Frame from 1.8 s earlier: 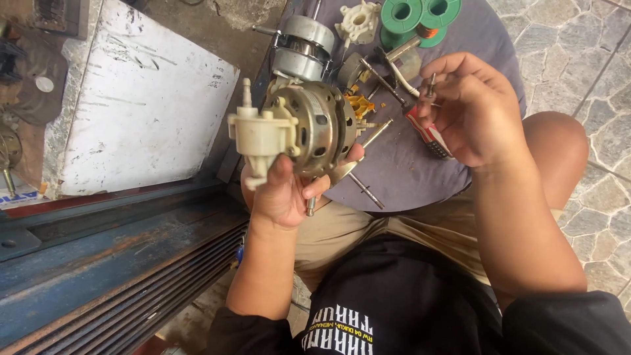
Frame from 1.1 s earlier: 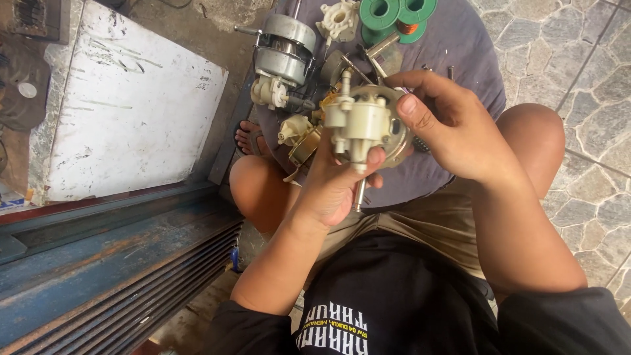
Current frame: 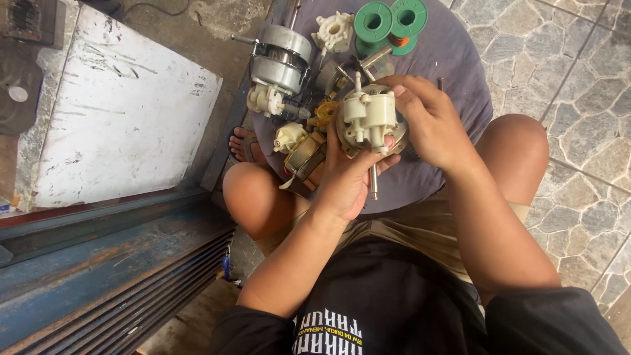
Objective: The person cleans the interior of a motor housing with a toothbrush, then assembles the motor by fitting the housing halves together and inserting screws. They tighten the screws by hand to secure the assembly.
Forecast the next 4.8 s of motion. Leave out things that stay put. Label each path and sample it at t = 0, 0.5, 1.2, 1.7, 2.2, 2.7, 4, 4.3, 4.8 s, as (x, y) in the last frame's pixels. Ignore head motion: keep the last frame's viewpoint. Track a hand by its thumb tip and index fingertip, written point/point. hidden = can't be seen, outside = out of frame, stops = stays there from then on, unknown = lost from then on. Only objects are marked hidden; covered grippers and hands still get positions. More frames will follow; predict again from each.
brass-colored fan motor with cream gearbox: (371, 119) (373, 118) (378, 119) (384, 121) (379, 116) stops
left hand: (391, 145)/(347, 101) (388, 165)/(341, 108) (407, 133)/(404, 88) (436, 143)/(407, 105) (405, 119)/(409, 86) (412, 116)/(407, 99) stops
right hand: (396, 91)/(375, 81) (403, 85)/(380, 79) (403, 97)/(389, 94) (459, 100)/(429, 61) (417, 108)/(441, 92) (418, 97)/(441, 89) (419, 106)/(415, 113) (417, 110)/(414, 110) (422, 103)/(416, 116)

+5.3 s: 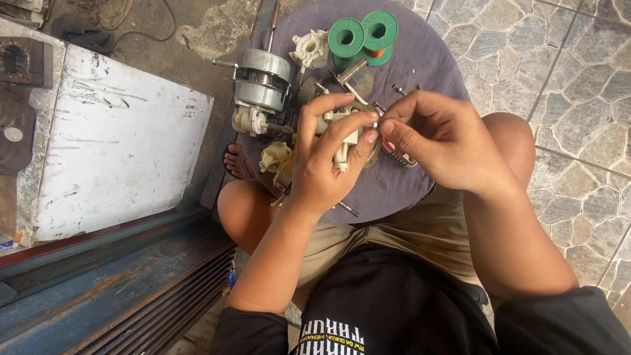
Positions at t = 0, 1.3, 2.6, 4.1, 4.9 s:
left hand: (375, 133)/(372, 115) (381, 129)/(373, 113) (376, 129)/(368, 117) (376, 127)/(371, 119) (387, 137)/(362, 100)
right hand: (386, 132)/(386, 130) (388, 124)/(389, 119) (390, 130)/(391, 112) (391, 136)/(399, 122) (412, 88)/(404, 80)

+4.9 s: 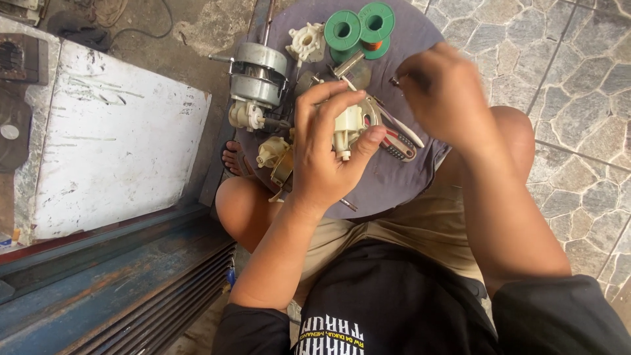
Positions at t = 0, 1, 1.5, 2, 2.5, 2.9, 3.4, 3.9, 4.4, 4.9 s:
brass-colored fan motor with cream gearbox: (351, 122) (346, 123) (358, 118) (358, 117) (352, 117) (355, 133) (332, 143) (308, 168) stops
left hand: (385, 130)/(360, 93) (333, 121)/(321, 67) (331, 124)/(324, 85) (347, 172)/(314, 129) (353, 151)/(320, 124) (356, 163)/(325, 111) (324, 184)/(293, 115) (300, 208)/(270, 125) (296, 199)/(276, 123) (301, 196)/(277, 126)
right hand: (410, 83)/(402, 74) (374, 111)/(379, 77) (387, 98)/(378, 75) (392, 94)/(376, 73) (386, 101)/(368, 74) (393, 121)/(374, 87) (363, 149)/(355, 102) (341, 169)/(330, 135) (336, 179)/(326, 132) (336, 177)/(325, 132)

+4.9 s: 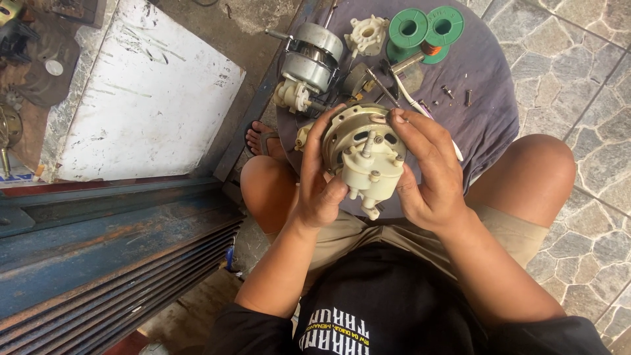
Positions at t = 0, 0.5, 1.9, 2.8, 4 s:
brass-colored fan motor with cream gearbox: (365, 153) (358, 153) (358, 154) (355, 143) (357, 130)
small metal screw: hidden hidden (402, 130) (409, 116) hidden
left hand: (354, 177)/(342, 104) (346, 179)/(335, 101) (335, 177)/(339, 109) (330, 155)/(346, 127) (314, 127)/(352, 119)
right hand: (397, 164)/(396, 117) (390, 167)/(389, 120) (407, 142)/(406, 129) (413, 125)/(424, 108) (412, 116)/(407, 110)

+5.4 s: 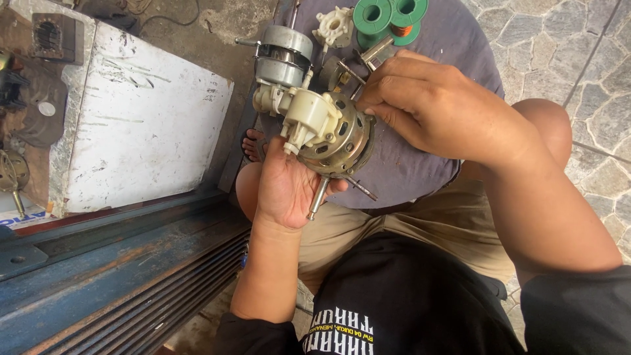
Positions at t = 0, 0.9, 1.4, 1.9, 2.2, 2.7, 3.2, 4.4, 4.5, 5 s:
brass-colored fan motor with cream gearbox: (328, 132) (326, 147) (311, 146) (302, 150) (284, 151) (290, 154) (300, 162) (312, 160) (320, 159) (344, 153)
small metal screw: hidden (362, 115) hidden hidden hidden hidden (342, 136) (361, 122) (364, 122) (381, 125)
left hand: (287, 130)/(327, 120) (304, 169)/(302, 103) (291, 182)/(283, 130) (270, 178)/(264, 128) (243, 169)/(262, 124) (246, 167)/(249, 132) (251, 175)/(262, 134) (306, 198)/(294, 128) (313, 188)/(297, 115) (331, 199)/(310, 114)
right hand: (375, 111)/(370, 107) (369, 126)/(364, 111) (410, 85)/(405, 52) (395, 91)/(397, 89) (426, 84)/(420, 76) (384, 112)/(386, 100) (352, 143)/(346, 131) (386, 116)/(374, 111) (383, 117)/(360, 113) (384, 135)/(379, 115)

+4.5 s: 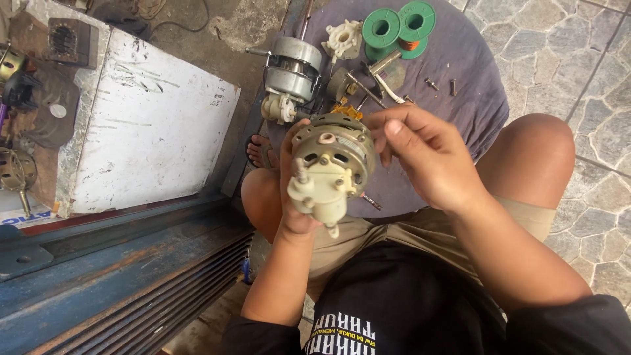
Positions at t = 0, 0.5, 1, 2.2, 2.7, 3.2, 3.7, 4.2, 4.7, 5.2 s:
brass-colored fan motor with cream gearbox: (329, 166) (353, 160) (370, 142) (366, 136) (370, 130) (371, 121) (369, 117) (372, 117) (378, 111) (387, 109)
small metal screw: (373, 131) (390, 134) (403, 122) (392, 126) (391, 123) (394, 121) (390, 129) (392, 130) (398, 126) (404, 123)
left hand: (321, 194)/(308, 122) (339, 205)/(321, 121) (359, 176)/(344, 119) (332, 145)/(345, 103) (382, 163)/(374, 102) (388, 150)/(387, 102) (375, 143)/(385, 105) (376, 141)/(389, 105) (373, 139)/(391, 107) (381, 127)/(403, 100)
right hand: (393, 127)/(369, 122) (392, 144)/(388, 125) (400, 137)/(406, 114) (393, 131)/(399, 110) (392, 135)/(399, 112) (388, 135)/(403, 114) (386, 141)/(401, 120) (388, 145)/(407, 128) (405, 137)/(404, 125) (410, 135)/(413, 127)

